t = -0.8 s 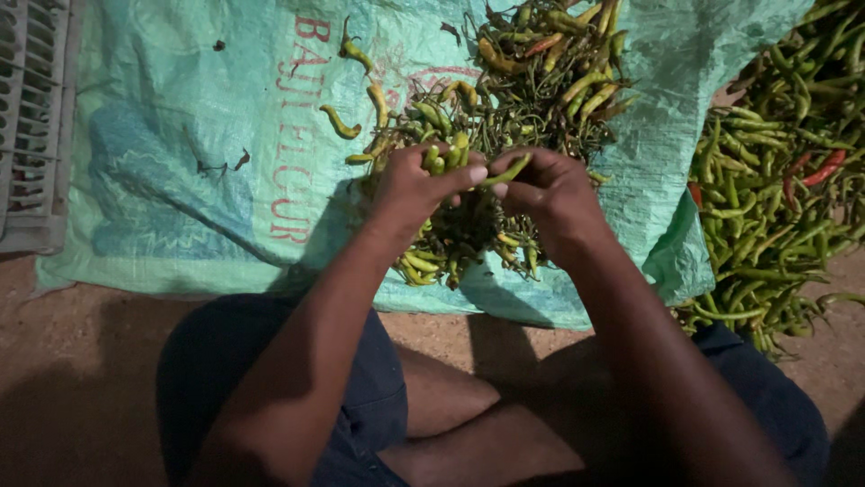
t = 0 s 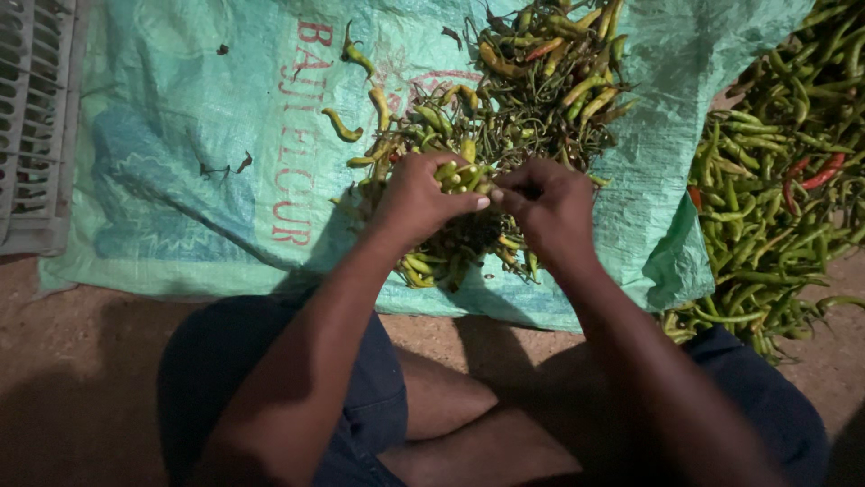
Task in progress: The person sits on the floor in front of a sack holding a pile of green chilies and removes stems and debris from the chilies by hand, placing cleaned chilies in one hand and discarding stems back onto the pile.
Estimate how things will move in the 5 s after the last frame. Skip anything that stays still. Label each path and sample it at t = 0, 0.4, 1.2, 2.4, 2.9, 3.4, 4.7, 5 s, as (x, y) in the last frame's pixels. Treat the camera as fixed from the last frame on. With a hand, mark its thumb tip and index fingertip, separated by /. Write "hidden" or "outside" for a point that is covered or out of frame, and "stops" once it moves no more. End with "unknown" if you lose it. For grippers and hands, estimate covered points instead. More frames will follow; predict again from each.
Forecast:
bunch of green chilies: (458, 176) (452, 160) (422, 140) (452, 172) (450, 169) (450, 172) (414, 155) (387, 137)
plump pale green chili: hidden hidden (486, 161) (502, 145) (501, 144) (491, 150) hidden hidden
left hand: (489, 204)/(469, 167) (478, 186)/(474, 169) (454, 139)/(452, 142) (485, 175)/(477, 157) (482, 171)/(471, 160) (479, 167)/(468, 166) (441, 145)/(432, 131) (410, 126)/(398, 118)
right hand: (504, 193)/(508, 187) (542, 149)/(545, 169) (502, 178)/(501, 164) (524, 162)/(521, 157) (523, 163)/(520, 158) (516, 167)/(512, 164) (468, 215)/(468, 189) (431, 283)/(423, 257)

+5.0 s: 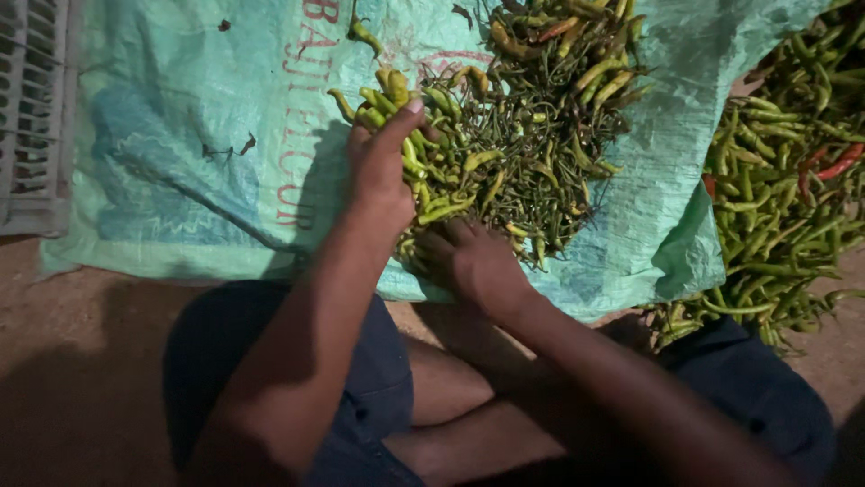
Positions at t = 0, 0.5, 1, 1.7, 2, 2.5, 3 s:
bunch of green chilies: (393, 119) (401, 117) (426, 127) (449, 138) (455, 139) stops
small clump of chilies with stems: (427, 249) (481, 158) (489, 158) (484, 130) hidden hidden hidden
left hand: (418, 107)/(405, 100) (427, 109)/(406, 93) (462, 134)/(446, 101) (480, 159)/(471, 108) (485, 165)/(471, 112) (489, 169)/(478, 120) (485, 165)/(481, 122)
right hand: (436, 270)/(428, 243) (502, 175)/(510, 168) (508, 165)/(510, 162) (492, 171)/(495, 176) (497, 171)/(499, 170) (499, 174)/(506, 172) (530, 144)/(525, 149)

